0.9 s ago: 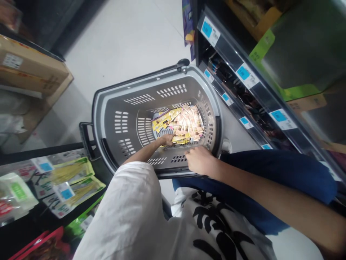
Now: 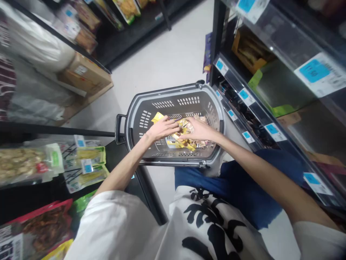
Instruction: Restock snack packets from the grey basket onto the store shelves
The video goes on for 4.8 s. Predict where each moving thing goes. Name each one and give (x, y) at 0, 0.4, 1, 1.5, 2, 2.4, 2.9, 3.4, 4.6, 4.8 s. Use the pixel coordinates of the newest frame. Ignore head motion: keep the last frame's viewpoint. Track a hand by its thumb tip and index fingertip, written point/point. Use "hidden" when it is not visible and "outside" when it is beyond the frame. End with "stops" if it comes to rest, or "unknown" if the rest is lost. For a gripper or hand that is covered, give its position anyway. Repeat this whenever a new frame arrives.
bunch of yellow stick packets: (172, 130) (178, 130) (198, 104) (189, 102) (188, 100) (177, 98) (176, 101) (170, 111) (183, 107) (184, 106)
left hand: (176, 130)/(178, 132) (176, 121)/(185, 110) (193, 127)/(190, 117) (182, 110)/(180, 113) (186, 111)/(184, 110) (182, 107)/(176, 108) (187, 110)/(180, 108) (163, 105)/(166, 106) (183, 111)/(177, 105) (183, 112)/(179, 107)
right hand: (181, 137)/(183, 121) (169, 140)/(170, 133) (186, 109)/(184, 104) (184, 113)/(182, 108) (187, 106)/(186, 106) (178, 116)/(181, 110) (178, 126)/(178, 112) (180, 112)/(189, 115) (189, 101)/(194, 99) (193, 100)/(196, 100)

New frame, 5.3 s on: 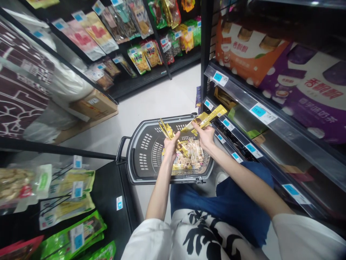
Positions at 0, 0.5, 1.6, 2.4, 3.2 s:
bunch of yellow stick packets: (187, 128) (179, 135) (173, 132) (178, 123) (201, 130)
left hand: (179, 133)/(176, 133) (174, 127)/(176, 130) (181, 127)/(176, 129) (188, 124)/(183, 124) (201, 146)/(200, 139)
right hand: (193, 123)/(195, 123) (179, 141)/(181, 135) (183, 136)/(181, 134) (195, 125)/(188, 128) (191, 132)/(196, 128)

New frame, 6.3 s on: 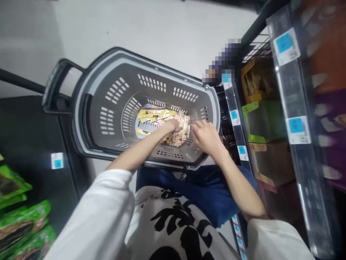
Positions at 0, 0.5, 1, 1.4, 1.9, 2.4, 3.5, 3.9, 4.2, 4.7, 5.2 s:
bunch of beige stick packets: (182, 129) (193, 129) (190, 127) (189, 128) (190, 126) (192, 122) hidden hidden hidden hidden hidden
right hand: (190, 129)/(189, 126) (175, 160)/(171, 154) (171, 161)/(168, 155) (170, 161)/(167, 155) (163, 165)/(163, 154) (174, 152)/(173, 142) (169, 115)/(165, 109) (173, 109)/(169, 106) (175, 111)/(178, 105) (170, 118)/(174, 107) (172, 119)/(181, 103)

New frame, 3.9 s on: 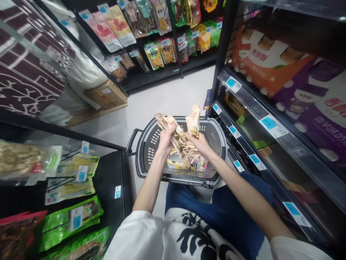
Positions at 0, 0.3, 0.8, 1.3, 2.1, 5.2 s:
bunch of beige stick packets: (180, 133) (178, 131) (183, 131) (204, 125) (197, 187) hidden
bunch of beige stick packets: hidden hidden hidden hidden (203, 157) (194, 152)
left hand: (178, 125)/(175, 125) (173, 120)/(172, 123) (189, 126)/(186, 122) (173, 125)/(180, 121) (191, 163)/(190, 154) (197, 159)/(191, 151)
right hand: (185, 134)/(184, 135) (188, 136)/(189, 134) (185, 140)/(187, 134) (185, 138)/(188, 131) (192, 195)/(186, 183) (211, 176)/(212, 176)

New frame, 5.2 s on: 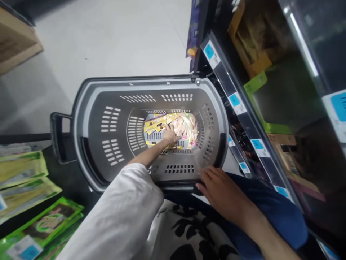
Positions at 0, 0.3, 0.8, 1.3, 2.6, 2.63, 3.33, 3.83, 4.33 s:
bunch of beige stick packets: (176, 130) (167, 135) (149, 128) (148, 143) (170, 156) (170, 156) (172, 150) (175, 172) (148, 151)
left hand: (181, 139)/(173, 129) (172, 137)/(170, 132) (153, 138)/(161, 135) (154, 146)/(163, 137) (173, 162)/(179, 144) (178, 166)/(180, 145) (199, 169)/(181, 142) (210, 199)/(193, 151) unknown
right hand: (199, 186)/(199, 184) (194, 175)/(196, 175) (189, 164)/(190, 148) (183, 149)/(184, 145) (176, 155)/(186, 165) (176, 157)/(186, 164) (167, 189)/(162, 165) (174, 222)/(173, 198) (205, 145)/(178, 152)

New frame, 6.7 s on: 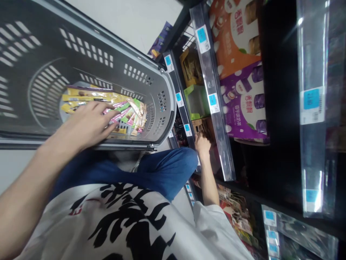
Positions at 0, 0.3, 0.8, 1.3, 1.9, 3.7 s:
small bunch of beige stick packets: hidden hidden hidden hidden (128, 121) (134, 98)
left hand: (117, 121)/(117, 113) (116, 122)/(115, 115) (122, 118)/(129, 119) unknown

